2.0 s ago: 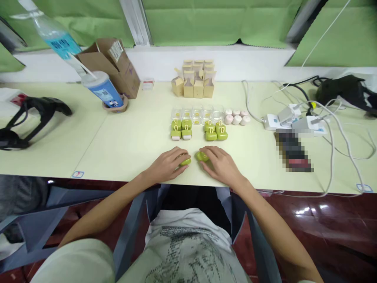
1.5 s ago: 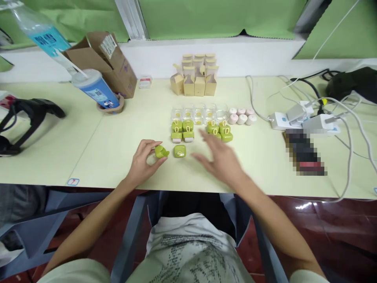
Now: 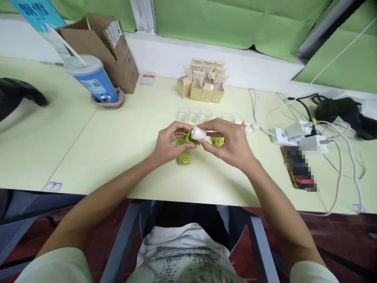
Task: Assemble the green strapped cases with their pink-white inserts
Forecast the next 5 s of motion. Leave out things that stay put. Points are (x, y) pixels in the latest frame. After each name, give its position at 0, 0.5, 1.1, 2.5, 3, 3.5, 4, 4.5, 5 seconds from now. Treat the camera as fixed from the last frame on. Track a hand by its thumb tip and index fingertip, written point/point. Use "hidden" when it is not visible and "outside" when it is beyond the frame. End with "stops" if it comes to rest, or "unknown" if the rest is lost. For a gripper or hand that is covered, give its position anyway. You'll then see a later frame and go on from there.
green strapped case: (192, 138) (193, 142) (191, 136) (207, 144) (206, 141) (209, 139) (201, 141) (207, 142) (207, 140)
pink-white insert: (199, 133) (197, 137) (196, 138) (201, 145) (199, 141) (199, 139) (191, 142) (199, 147) (202, 149)
left hand: (199, 152)/(189, 132) (199, 155)/(188, 134) (198, 145)/(194, 127) (209, 158)/(207, 141) (203, 147)/(201, 133) (205, 155)/(205, 128) (204, 155)/(202, 133) (203, 151)/(202, 133) (202, 152)/(201, 138)
right hand: (200, 141)/(195, 132) (199, 141)/(194, 137) (196, 144)/(193, 134) (209, 148)/(207, 147) (198, 150)/(202, 134) (204, 149)/(210, 133) (208, 145)/(206, 148) (213, 141)/(210, 143) (211, 146)/(204, 136)

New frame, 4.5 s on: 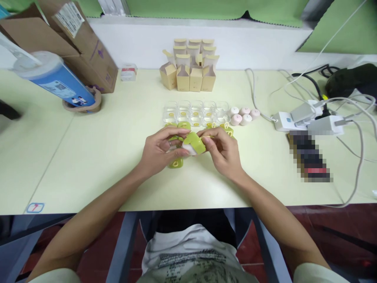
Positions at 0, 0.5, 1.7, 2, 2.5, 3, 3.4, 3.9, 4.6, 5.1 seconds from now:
green strapped case: (195, 142) (195, 141) (198, 128) (197, 129) (198, 129) (197, 127) (198, 128) (198, 129) (198, 129) (198, 133)
left hand: (191, 155)/(189, 132) (191, 156)/(187, 139) (166, 126)/(164, 122) (166, 127)/(166, 124) (164, 124)/(164, 122) (166, 125)/(165, 123) (168, 125)/(164, 122) (164, 118)/(158, 115) (164, 118)/(161, 107) (165, 121)/(165, 117)
right hand: (202, 140)/(200, 142) (199, 148)/(192, 136) (200, 133)/(194, 127) (200, 133)/(195, 128) (201, 134)/(196, 122) (201, 132)/(196, 128) (202, 130)/(196, 125) (213, 117)/(207, 114) (199, 113)/(187, 99) (203, 138)/(198, 132)

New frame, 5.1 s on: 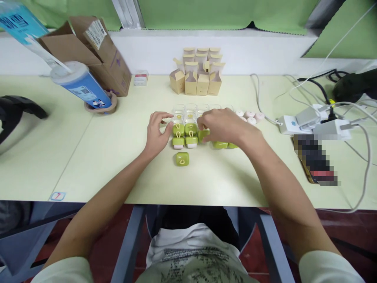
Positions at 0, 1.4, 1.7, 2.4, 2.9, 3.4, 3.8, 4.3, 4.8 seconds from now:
green strapped case: (182, 159) (182, 159) (182, 159) (199, 162) (204, 152) (201, 156) (200, 156) stops
pink-white insert: (259, 116) (259, 116) (259, 117) (259, 117) (273, 113) (217, 149) (213, 151) stops
left hand: (173, 122)/(174, 118) (172, 123)/(173, 124) (173, 123)/(173, 124) (202, 169)/(208, 167) (205, 162)/(210, 143) (208, 163)/(202, 146) (209, 163)/(200, 151) (207, 164)/(199, 152) (205, 166)/(201, 153)
right hand: (208, 138)/(204, 132) (206, 126)/(203, 124) (214, 117)/(214, 116) (261, 125)/(256, 110) (267, 119)/(284, 100) (216, 156)/(209, 148) (211, 158)/(204, 151) stops

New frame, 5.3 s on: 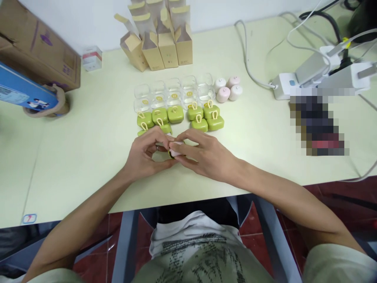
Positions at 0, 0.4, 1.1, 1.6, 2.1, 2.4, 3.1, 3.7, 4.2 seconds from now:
green strapped case: (171, 153) (171, 150) (171, 148) (181, 131) (172, 143) (175, 145) (179, 136) (175, 129) (174, 128)
pink-white insert: (176, 148) (177, 149) (165, 141) (168, 131) (160, 147) (166, 152) (171, 147) hidden hidden
left hand: (177, 161)/(168, 151) (178, 165)/(167, 144) (171, 156)/(167, 143) (167, 150)/(161, 146) (178, 159)/(166, 124) (183, 163)/(176, 132) (162, 149)/(156, 128) (150, 142)/(144, 132) (149, 142)/(144, 130)
right hand: (177, 153)/(173, 153) (178, 155)/(171, 153) (180, 147)/(170, 136) (182, 142)/(174, 118) (181, 142)/(182, 144) (180, 142)/(183, 144) (182, 148)/(172, 123) (190, 128)/(173, 125) (184, 132)/(171, 127)

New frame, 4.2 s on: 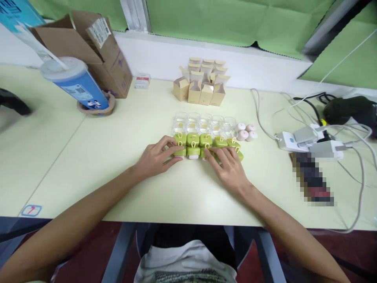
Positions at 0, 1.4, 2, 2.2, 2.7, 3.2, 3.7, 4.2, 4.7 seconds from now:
green strapped case: (221, 141) (221, 142) (223, 171) (232, 174) (205, 158) (206, 167) (203, 167) (200, 160) (200, 160)
pink-white insert: (243, 135) (242, 136) (244, 137) (269, 131) (234, 153) (223, 164) (220, 164) (223, 161) (220, 160)
left hand: (182, 157)/(183, 147) (229, 148)/(226, 143) (224, 163)/(224, 167) (225, 167)/(237, 170) (213, 156)/(218, 140) (223, 185)/(217, 157) (223, 184)/(210, 155) (222, 179)/(210, 152) (222, 178)/(209, 151)
right hand: (214, 156)/(204, 150) (243, 140)/(240, 133) (247, 137)/(242, 132) (271, 134)/(268, 119) (235, 163)/(237, 141) (222, 172)/(230, 159) (221, 170)/(223, 158) (221, 170)/(228, 156) (220, 170)/(220, 156)

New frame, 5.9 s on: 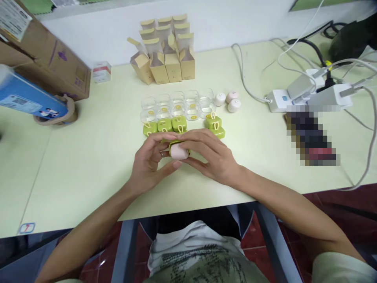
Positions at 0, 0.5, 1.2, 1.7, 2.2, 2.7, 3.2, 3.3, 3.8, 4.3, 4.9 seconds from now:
green strapped case: (176, 145) (176, 147) (181, 146) (179, 146) (200, 129) (182, 150) (184, 154) (180, 152) (202, 110) (195, 122) (194, 122)
pink-white insert: (179, 151) (177, 154) (178, 152) (172, 151) (190, 127) (172, 151) (177, 160) (174, 159) hidden hidden hidden
left hand: (181, 164)/(176, 141) (186, 164)/(181, 147) (187, 163)/(182, 146) (177, 163)/(171, 137) (184, 167)/(184, 153) (182, 162)/(178, 139) (186, 171)/(175, 142) (184, 170)/(175, 148) (126, 117)/(134, 123) (144, 129)/(145, 128) (144, 129)/(146, 128)
right hand: (182, 158)/(176, 150) (187, 156)/(182, 152) (190, 154)/(186, 154) (180, 167)/(173, 139) (192, 143)/(194, 118) (189, 149)/(185, 148) (190, 149)/(188, 147) (186, 161)/(181, 145) (204, 121)/(196, 105) (199, 126)/(191, 118) (198, 126)/(191, 118)

